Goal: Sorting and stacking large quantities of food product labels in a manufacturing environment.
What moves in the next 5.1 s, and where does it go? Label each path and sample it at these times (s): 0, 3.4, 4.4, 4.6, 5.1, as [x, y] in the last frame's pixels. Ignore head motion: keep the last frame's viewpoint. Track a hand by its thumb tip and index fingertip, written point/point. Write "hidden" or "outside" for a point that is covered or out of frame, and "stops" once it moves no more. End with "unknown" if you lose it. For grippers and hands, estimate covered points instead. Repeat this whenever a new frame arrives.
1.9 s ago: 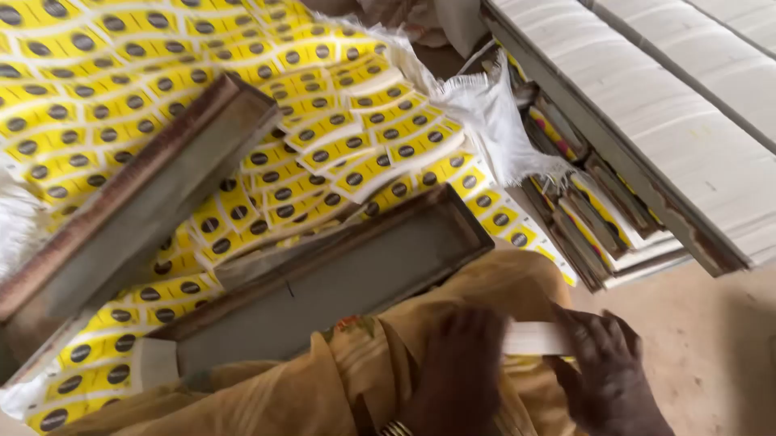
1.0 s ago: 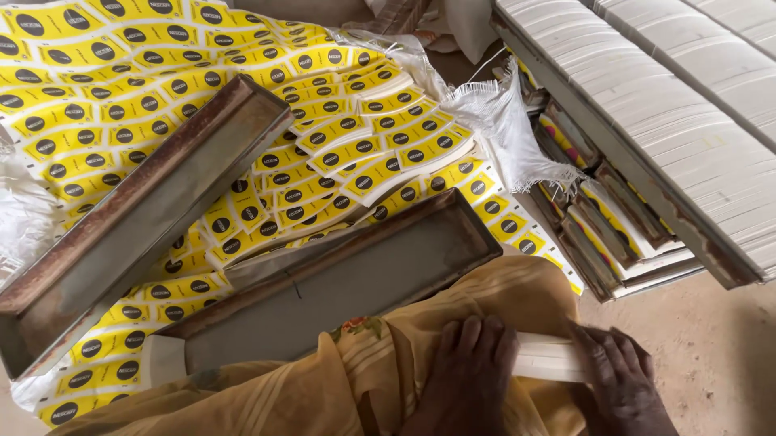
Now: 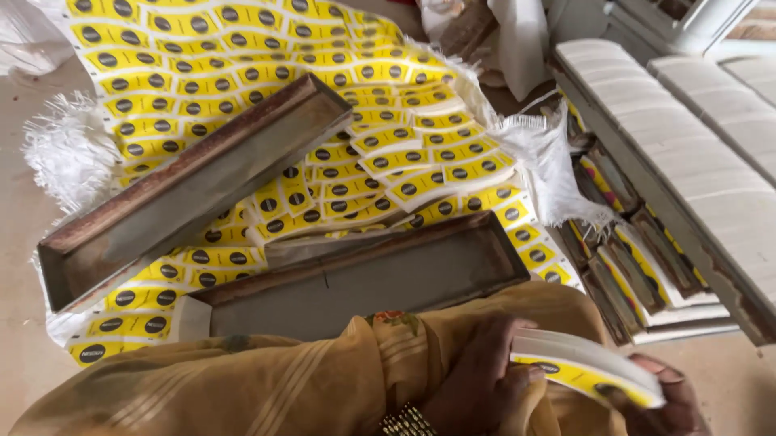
right hand: [612, 396]/[632, 371] [404, 200]/[408, 198] [429, 110]/[412, 76] [421, 104]/[412, 70] [396, 81]/[407, 87]

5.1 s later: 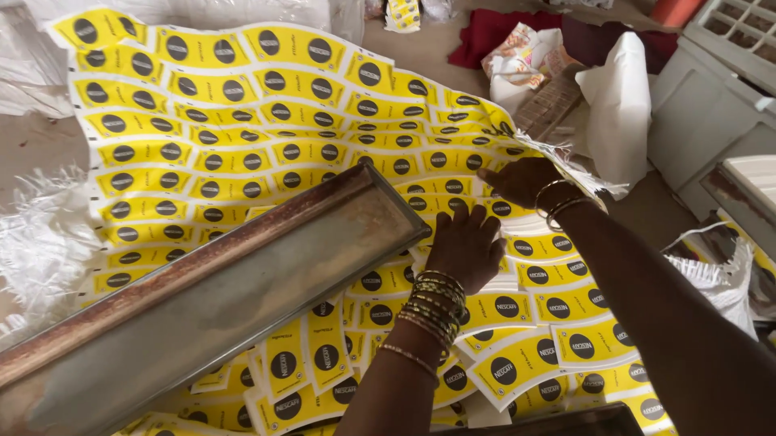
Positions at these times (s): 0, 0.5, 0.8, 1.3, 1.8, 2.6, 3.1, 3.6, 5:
thin stack of yellow labels: [491, 211] [491, 211] [486, 222] [481, 227] [499, 361] outside outside outside outside
left hand: [508, 246]/[493, 226] [508, 245]/[483, 200] [507, 244]/[483, 202] [500, 239]/[478, 197] outside/[485, 407] outside outside outside outside
right hand: [489, 180]/[498, 185] [492, 174]/[502, 171] [502, 167]/[527, 177] [555, 170]/[586, 182] [534, 319]/[522, 323] outside outside outside outside

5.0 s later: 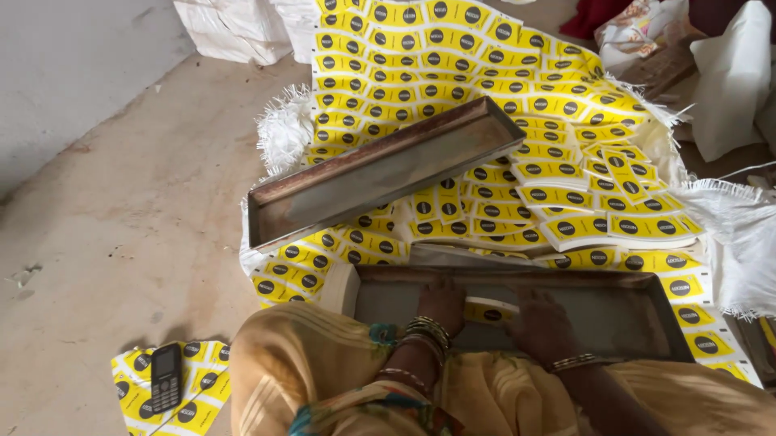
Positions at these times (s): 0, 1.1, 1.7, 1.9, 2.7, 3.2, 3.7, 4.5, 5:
thin stack of yellow labels: [489, 311] [353, 295] hidden hidden hidden hidden hidden hidden hidden
thick stack of yellow labels: hidden hidden hidden hidden [572, 172] [572, 172] [572, 172] [582, 169] [586, 180]
left hand: [456, 312]/[458, 295] [325, 202]/[323, 204] [395, 233]/[390, 234] [517, 264]/[509, 267] [601, 255]/[595, 230] [606, 255]/[596, 235] [557, 206]/[562, 174] [582, 187]/[565, 179] [573, 193]/[572, 183]
right hand: [502, 321]/[513, 295] [347, 314]/[368, 322] [500, 292]/[505, 280] [659, 272]/[680, 240] [687, 252]/[677, 225] [687, 253]/[683, 224] [606, 205]/[606, 177] [611, 201]/[618, 181] [615, 197]/[616, 174]

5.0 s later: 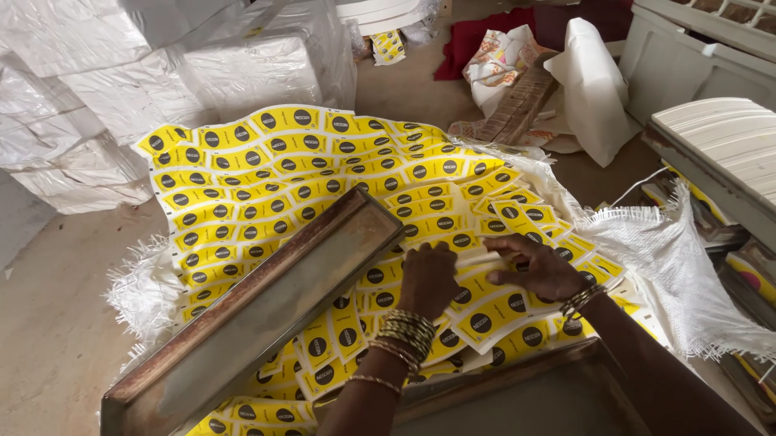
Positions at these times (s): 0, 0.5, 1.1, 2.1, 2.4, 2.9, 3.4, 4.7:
thick stack of yellow labels: [467, 254] [469, 246] [462, 247] [463, 231] [463, 231] [461, 227] [457, 221] [484, 278]
left hand: [454, 279]/[450, 268] [448, 256]/[437, 241] [457, 272]/[438, 243] [451, 257]/[446, 242] [462, 266]/[448, 250] [442, 239]/[440, 228] [445, 241]/[443, 231] [513, 321]/[496, 303]
right hand: [494, 274]/[488, 243] [529, 246]/[503, 235] [548, 264]/[512, 233] [486, 260]/[494, 214] [488, 245]/[484, 228] [508, 248]/[499, 220] [504, 250]/[500, 227] [508, 291]/[496, 287]

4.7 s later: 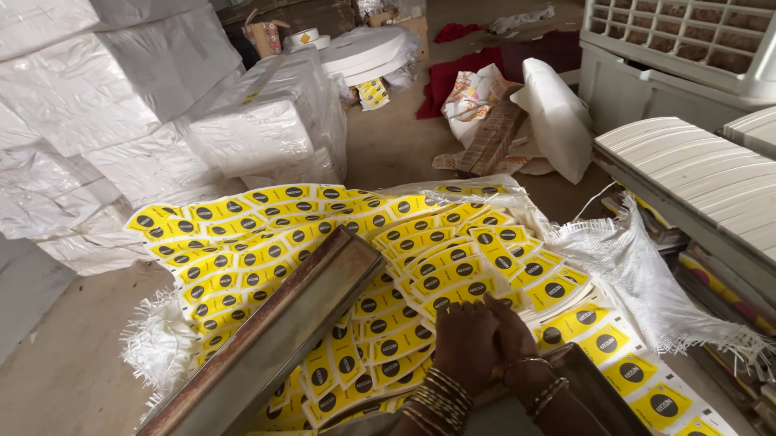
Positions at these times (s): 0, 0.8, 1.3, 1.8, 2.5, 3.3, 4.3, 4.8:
thick stack of yellow labels: [467, 294] [531, 361] [567, 412] outside outside outside outside outside
left hand: [491, 331]/[474, 315] [454, 390]/[509, 383] [472, 382]/[489, 373] outside outside outside outside outside
right hand: [488, 304]/[479, 302] [582, 356]/[566, 345] [613, 391]/[585, 391] outside outside unknown

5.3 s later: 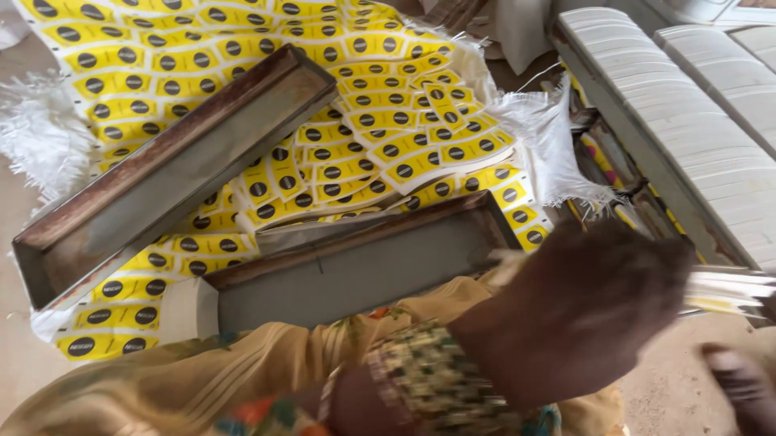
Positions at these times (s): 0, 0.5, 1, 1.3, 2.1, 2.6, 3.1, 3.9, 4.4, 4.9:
thick stack of yellow labels: [679, 285] [616, 315] [634, 330] [627, 335] [607, 322] [617, 329] [597, 318] [577, 320] [606, 316] [564, 321]
left hand: [640, 321]/[659, 276] [601, 318]/[588, 254] [584, 331]/[597, 291] [598, 359]/[624, 281] [591, 334]/[572, 271] [587, 337]/[600, 284] [578, 322]/[566, 275] [553, 327]/[548, 296] [567, 325]/[568, 294] [525, 326]/[474, 256]

